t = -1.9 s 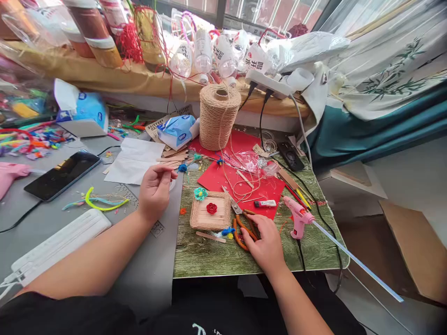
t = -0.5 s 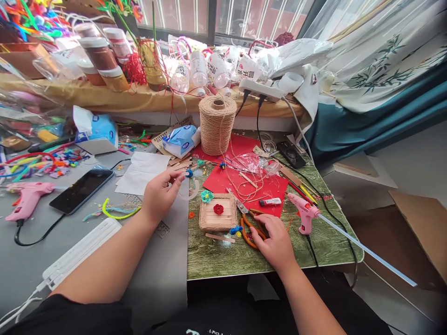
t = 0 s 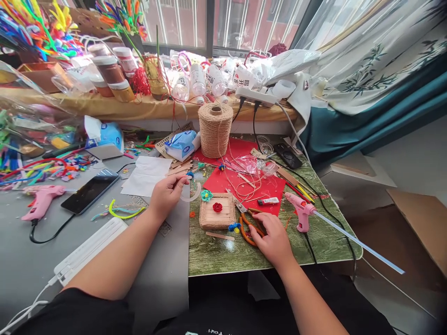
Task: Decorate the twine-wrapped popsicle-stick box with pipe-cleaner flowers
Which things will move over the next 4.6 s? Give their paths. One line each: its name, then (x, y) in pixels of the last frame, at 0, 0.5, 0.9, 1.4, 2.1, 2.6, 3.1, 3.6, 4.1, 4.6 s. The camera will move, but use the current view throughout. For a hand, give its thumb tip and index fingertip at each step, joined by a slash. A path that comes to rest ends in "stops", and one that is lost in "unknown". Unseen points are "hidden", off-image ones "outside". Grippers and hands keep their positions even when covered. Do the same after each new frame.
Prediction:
orange-handled scissors: (247, 221) (247, 221) (257, 217) (275, 190) (266, 189) (273, 189) (270, 187) (270, 188) (264, 190) (258, 188)
translucent white ribbon strip: (194, 195) (191, 183) (188, 173) (235, 144) (247, 179) (242, 179) (248, 179) (248, 185) (244, 191) (244, 156)
left hand: (186, 180)/(189, 179) (179, 173)/(175, 170) (195, 183)/(192, 174) (233, 169)/(234, 169) (241, 183)/(245, 181) (239, 179)/(230, 177) (243, 182)/(245, 183) (240, 189)/(241, 189) (236, 196)/(234, 197) (245, 164)/(239, 165)
right hand: (252, 225)/(253, 218) (251, 227)/(251, 214) (262, 224)/(262, 212) (259, 193)/(259, 192) (249, 184)/(253, 183) (258, 185)/(263, 184) (256, 186)/(260, 183) (254, 187)/(257, 184) (250, 190)/(251, 187) (251, 186)/(250, 192)

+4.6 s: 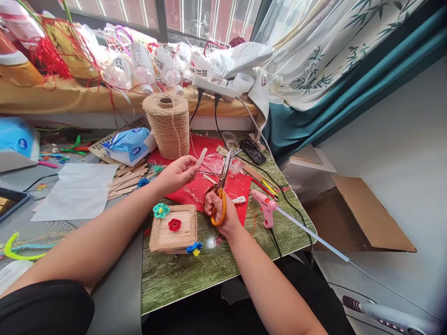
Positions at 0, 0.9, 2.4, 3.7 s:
orange-handled scissors: (220, 193) (218, 195) (214, 201) (227, 194)
translucent white ribbon strip: (200, 158) (201, 154) (211, 177) (204, 165)
twine-wrapped popsicle-stick box with flowers: (174, 228) (174, 228) (169, 242) (169, 244)
left hand: (202, 167)/(198, 168) (194, 157)/(194, 164) (207, 182)/(205, 182) (203, 173)/(202, 175)
right hand: (210, 193)/(212, 197) (216, 194)/(206, 200) (214, 189)/(201, 203) (228, 185)/(216, 195)

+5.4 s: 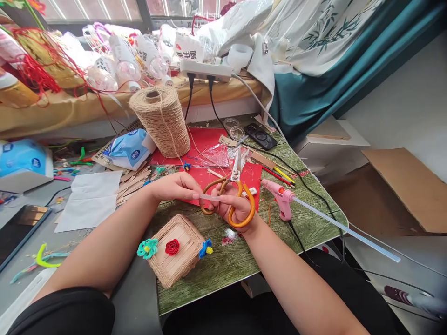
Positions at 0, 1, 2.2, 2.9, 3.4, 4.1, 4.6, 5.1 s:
orange-handled scissors: (233, 187) (233, 191) (222, 191) (221, 195) (221, 194) (221, 195) stops
translucent white ribbon strip: (210, 197) (207, 197) (205, 156) (216, 168) (216, 167) (215, 169) (207, 164) (213, 166)
right hand: (220, 199)/(219, 191) (216, 200)/(218, 190) (219, 192)/(213, 198) (215, 193)/(211, 202) (213, 194)/(212, 202) (211, 194)/(214, 202) (211, 196)/(212, 199) (211, 201)/(210, 199)

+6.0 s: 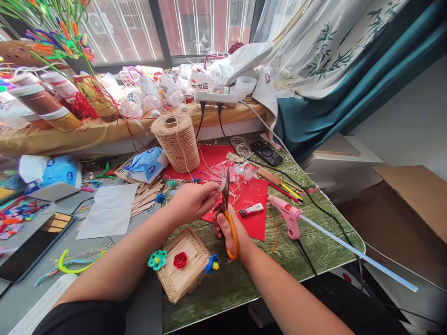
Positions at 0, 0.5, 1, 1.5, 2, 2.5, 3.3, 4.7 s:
orange-handled scissors: (226, 213) (226, 212) (226, 212) (224, 212) (225, 214) (223, 215) (222, 215) (237, 203)
translucent white ribbon strip: (222, 184) (220, 183) (218, 181) (218, 183) (219, 185) (216, 186) (214, 185) (219, 194)
left hand: (216, 197)/(216, 196) (215, 194)/(211, 197) (214, 193)/(213, 190) (215, 193)/(211, 196) (217, 195)/(209, 200) (213, 195)/(203, 201) (209, 194)/(200, 200) (218, 195)/(211, 208)
right hand: (218, 215)/(217, 217) (217, 214)/(218, 217) (219, 214)/(217, 215) (216, 217)/(216, 216) (217, 216)/(216, 218) (213, 219)/(214, 221) (216, 221)/(214, 223) (220, 206)/(226, 209)

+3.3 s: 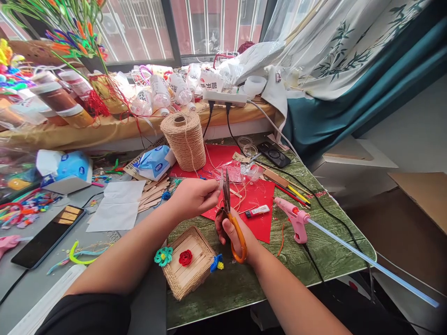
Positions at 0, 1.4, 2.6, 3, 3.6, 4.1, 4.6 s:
orange-handled scissors: (228, 215) (243, 204) (256, 203) (245, 202) stops
translucent white ribbon strip: (221, 184) (226, 194) (235, 199) (223, 194) (218, 191) (201, 168) (214, 174)
left hand: (216, 193)/(207, 199) (225, 194)/(217, 207) (229, 196)/(218, 208) (230, 208)/(229, 200) (225, 195)/(221, 196) (205, 171)/(202, 180) (211, 175)/(219, 177)
right hand: (223, 221)/(220, 223) (227, 206)/(232, 209) (237, 203)/(239, 202) (228, 213)/(228, 205) (230, 210)/(229, 202) (232, 210)/(229, 206) (229, 211)/(232, 212)

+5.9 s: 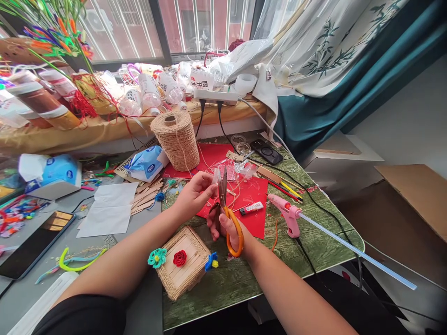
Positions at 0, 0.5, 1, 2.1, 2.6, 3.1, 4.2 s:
left hand: (217, 188)/(212, 186) (217, 189)/(208, 189) (217, 188)/(209, 190) (219, 189)/(213, 192) stops

